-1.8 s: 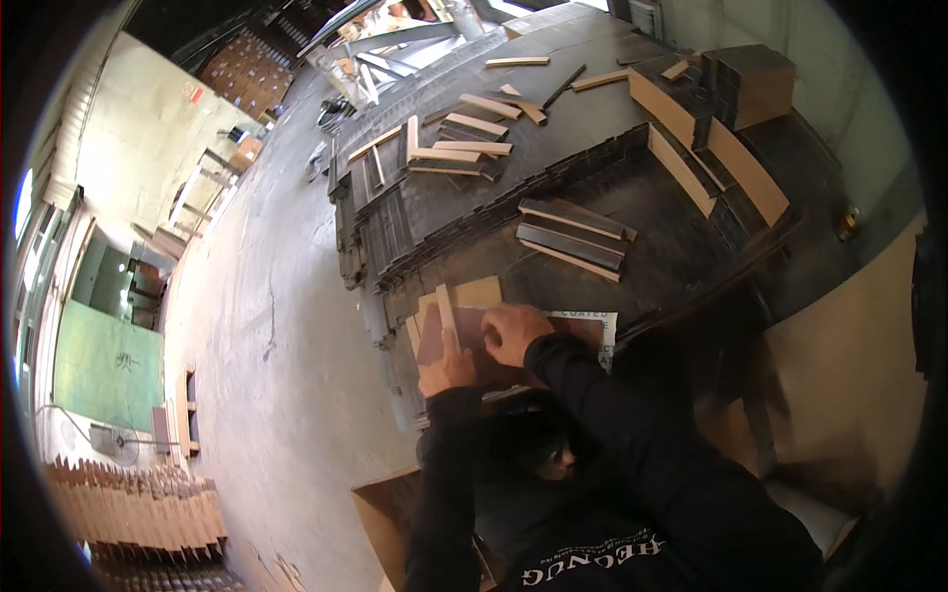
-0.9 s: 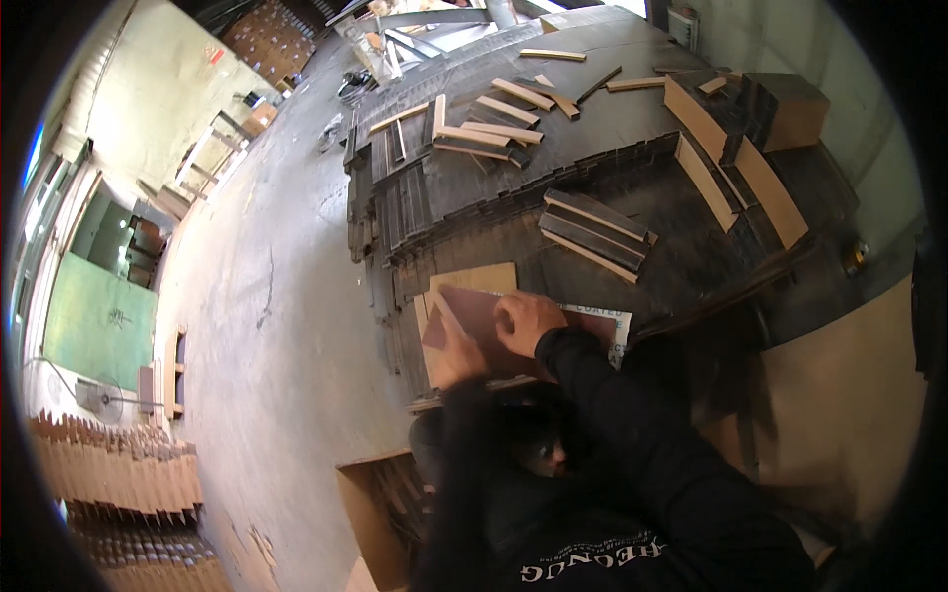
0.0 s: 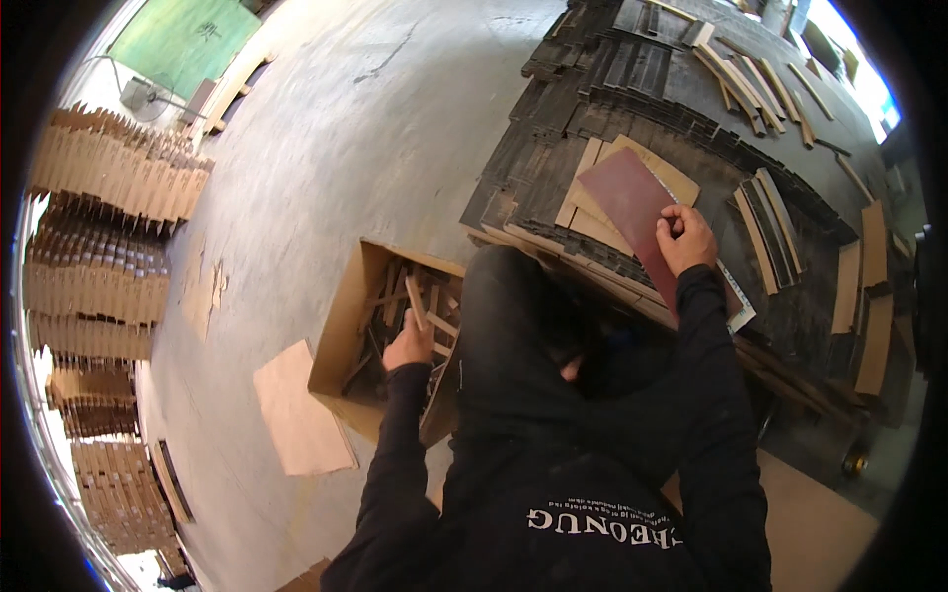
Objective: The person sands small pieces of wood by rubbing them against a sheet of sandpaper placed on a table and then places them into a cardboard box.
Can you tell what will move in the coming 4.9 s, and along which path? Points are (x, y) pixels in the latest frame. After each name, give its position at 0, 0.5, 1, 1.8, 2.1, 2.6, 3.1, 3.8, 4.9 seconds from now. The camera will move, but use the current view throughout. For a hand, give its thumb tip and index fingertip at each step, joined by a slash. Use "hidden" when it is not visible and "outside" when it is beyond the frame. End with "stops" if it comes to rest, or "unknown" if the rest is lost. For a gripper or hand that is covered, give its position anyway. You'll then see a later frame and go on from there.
reddish-brown sandpaper sheet: (656, 232) (656, 235) (633, 205) (646, 235) (638, 229) (656, 238) (651, 234) (650, 236) (658, 244)
small wooden strip with dark face: (757, 241) (757, 241) (744, 230) (606, 168) (626, 177) (616, 162) (618, 177) (620, 198) hidden
left hand: (428, 325)/(411, 304) (691, 235)/(707, 217) (737, 222)/(747, 217) (603, 183)/(605, 162) (624, 197)/(614, 160) (621, 193)/(615, 150) (614, 193)/(610, 169) (608, 228)/(608, 201) (477, 248)/(461, 214)
right hand: (662, 222)/(668, 215) (653, 214)/(657, 208) (637, 223)/(641, 217) (648, 214)/(655, 212) (650, 217)/(658, 211) (656, 224)/(662, 219) (653, 222)/(661, 216) (654, 223)/(663, 218) (756, 257)/(773, 244)

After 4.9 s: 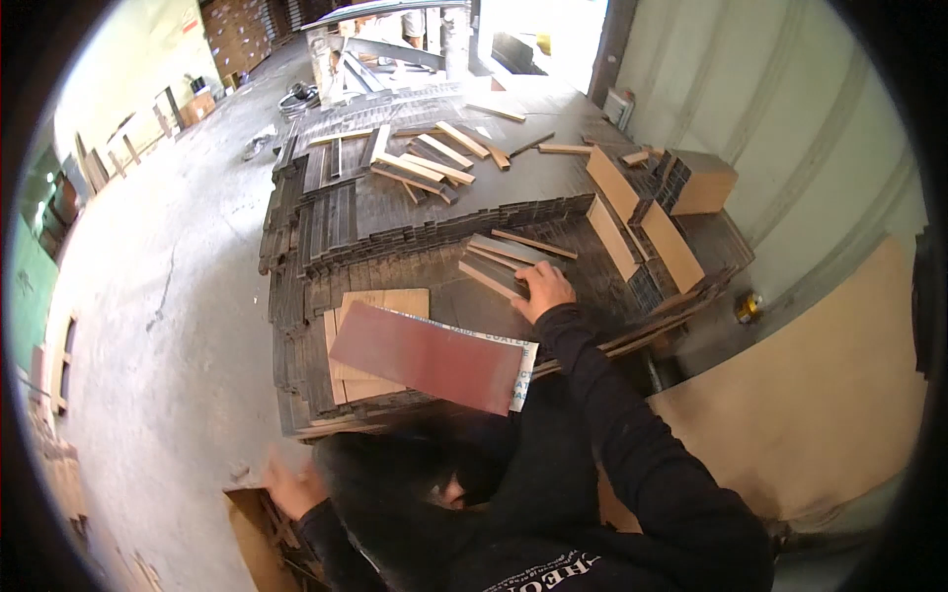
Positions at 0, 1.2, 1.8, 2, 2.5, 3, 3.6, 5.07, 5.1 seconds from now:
reddish-brown sandpaper sheet: (430, 360) (463, 351) (449, 342) (443, 346) (429, 355) stops
small wooden strip with dark face: hidden (298, 451) (302, 453) (304, 452) (280, 434) (371, 429) (497, 487) (345, 533) (313, 534)
small wooden strip: (493, 278) (453, 338) (438, 332) (432, 339) (410, 347) (383, 333) stops
left hand: (303, 464)/(271, 446) (286, 447)/(288, 452) (292, 437)/(297, 442) (296, 445)/(297, 447) (282, 438)/(279, 443) (351, 445)/(349, 433) (457, 534)/(464, 519) (351, 583)/(341, 575) (329, 591)/(324, 581)
right hand: (515, 299)/(522, 276) (466, 345)/(482, 339) (459, 340)/(469, 333) (456, 347)/(462, 337) (441, 350)/(443, 346) (398, 435)/(380, 396) (478, 534)/(460, 512) (427, 429)/(404, 431) (436, 423)/(415, 424)

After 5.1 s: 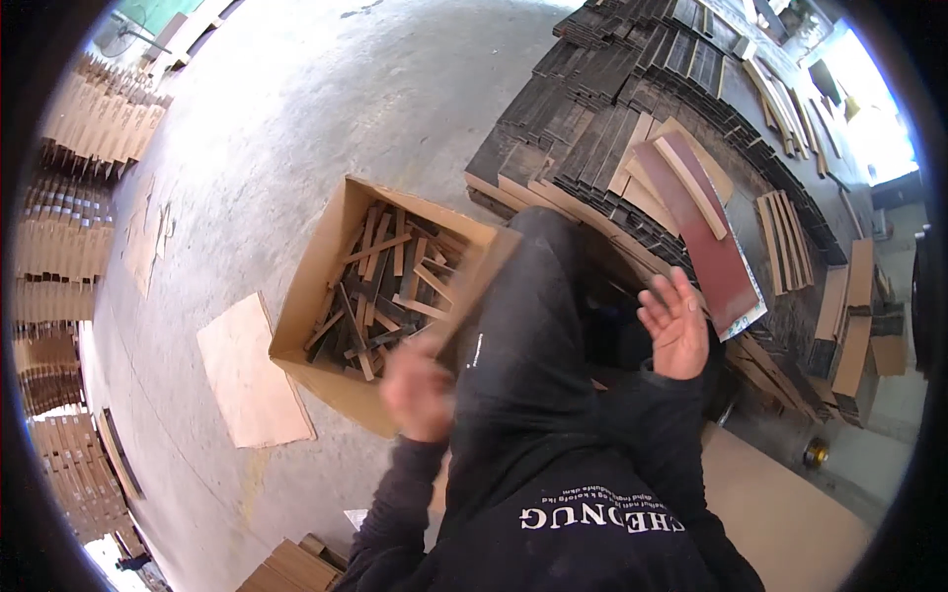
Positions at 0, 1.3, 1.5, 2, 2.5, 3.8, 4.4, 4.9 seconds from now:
reddish-brown sandpaper sheet: (705, 234) (684, 213) (683, 213) (681, 213) (688, 205) (663, 211) (660, 211) (661, 231)
small wooden strip: (693, 186) (667, 159) (691, 195) (680, 199) (663, 157) (663, 204) (653, 200) (494, 131)
left hand: (429, 365)/(432, 351) (684, 290)/(686, 230) (681, 287)/(681, 226) (679, 283)/(681, 228) (661, 204)/(659, 190) (608, 158)/(605, 148) (607, 161)/(608, 150) (581, 161)/(578, 154)
right hand: (697, 300)/(668, 281) (685, 187)/(687, 186) (704, 214)/(706, 211) (697, 218)/(701, 218) (689, 190)/(690, 182) (677, 222)/(684, 207) (672, 209)/(677, 198) (568, 129)/(570, 121)

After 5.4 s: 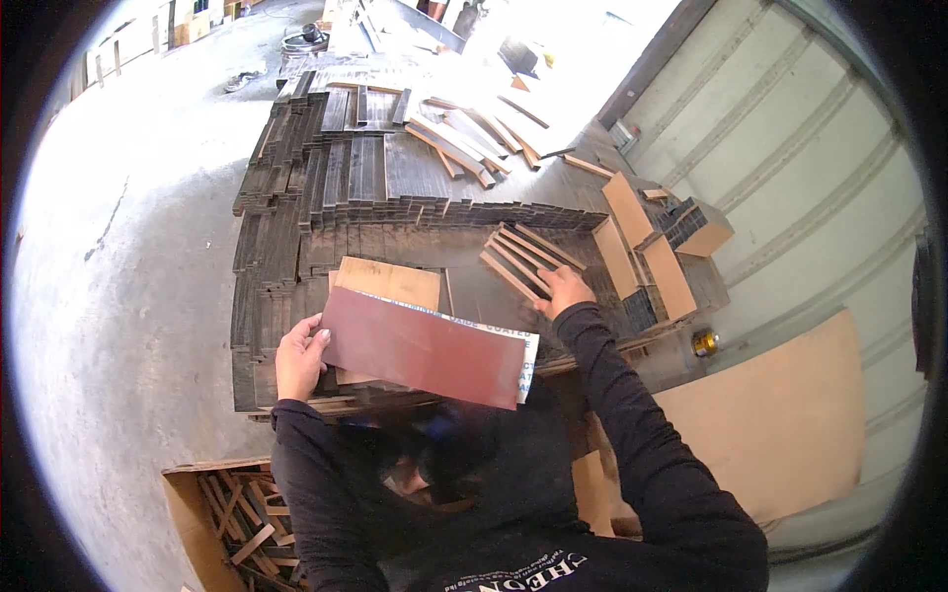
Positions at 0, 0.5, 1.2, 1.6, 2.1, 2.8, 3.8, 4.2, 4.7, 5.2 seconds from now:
reddish-brown sandpaper sheet: (427, 349) (428, 348) (413, 346) (427, 350) (415, 347) (409, 349) (413, 336) (409, 333) (409, 336) (421, 335)
small wooden strip: (512, 278) (524, 264) (439, 338) (500, 258) (428, 333) (357, 301) (424, 302) (399, 323) (418, 326) (231, 524)
small wooden strip: (518, 269) (519, 270) (443, 373) (488, 267) stops
right hand: (535, 302)/(541, 274) (543, 294)/(546, 282) (488, 351)/(486, 338) (514, 288)/(521, 272) (458, 357)/(465, 330) (399, 322)/(404, 312) (449, 318)/(445, 310) (434, 336)/(429, 325) (455, 337)/(451, 326) (385, 389)/(380, 354)

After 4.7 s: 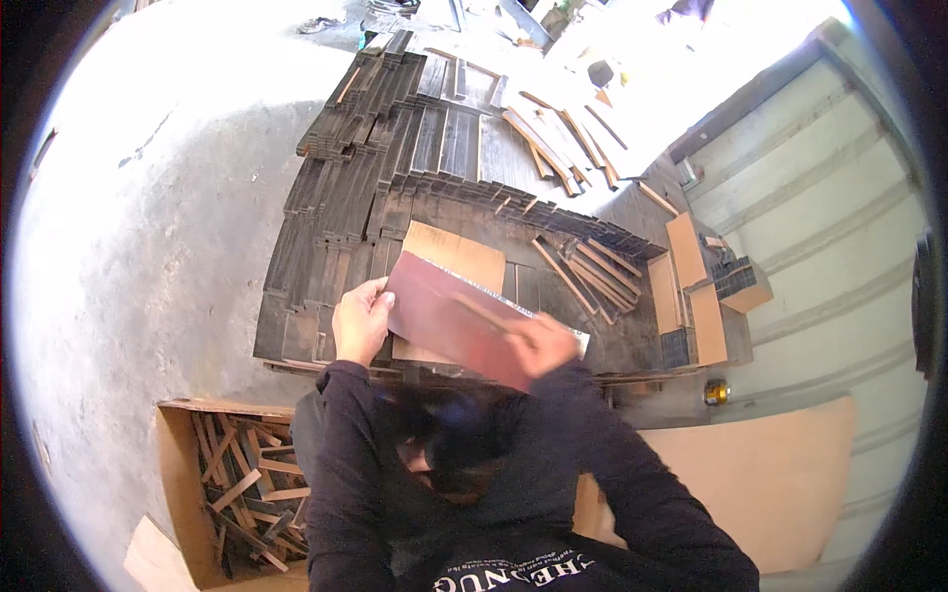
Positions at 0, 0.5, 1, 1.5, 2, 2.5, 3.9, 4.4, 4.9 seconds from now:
reddish-brown sandpaper sheet: (465, 321) (475, 323) (483, 330) (480, 328) stops
small wooden strip: (486, 315) (246, 481) stops
small wooden strip: (564, 275) (564, 275) (561, 263) (522, 295) (480, 309) (435, 273) (452, 315) (468, 309) (474, 323)
right hand: (513, 333)/(511, 322) (452, 373)/(454, 336) (553, 295)/(577, 271) (548, 312)/(546, 301) (516, 323)/(518, 314) (459, 298)/(461, 287) (493, 341)/(492, 320) (502, 337)/(504, 320) (508, 348)/(508, 335)

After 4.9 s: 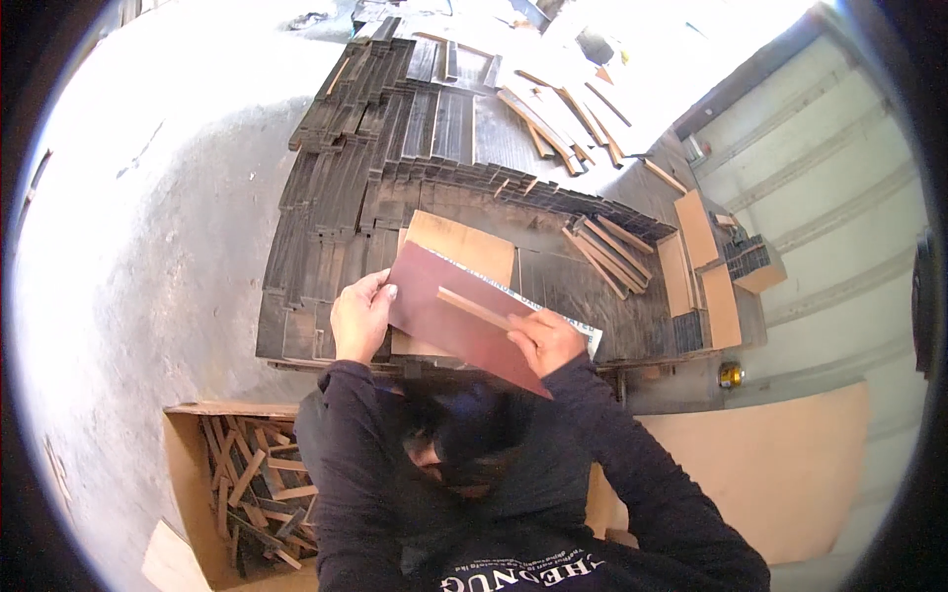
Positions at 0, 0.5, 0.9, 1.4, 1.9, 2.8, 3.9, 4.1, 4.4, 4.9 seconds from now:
small wooden strip: (478, 309) (204, 369) (268, 472) stops
small wooden strip: hidden hidden (603, 250) (595, 255) (516, 285) (481, 287) (512, 286) (488, 294) (452, 269) (419, 262)
left hand: (390, 289)/(387, 273) (387, 282)/(386, 262) (386, 288)/(387, 273) (380, 290)/(380, 274) (389, 287)/(385, 271) (398, 284)/(398, 270) (415, 284)/(410, 269) (418, 286)/(410, 270) (414, 287)/(409, 272) (402, 304)/(396, 289)
right hand: (511, 335)/(511, 321) (300, 348)/(302, 317) (613, 275)/(629, 249) (617, 274)/(625, 263) (544, 295)/(542, 288) (493, 302)/(495, 295) (524, 297)/(525, 279) (519, 313)/(517, 296) (487, 300)/(486, 281) (457, 297)/(460, 280)

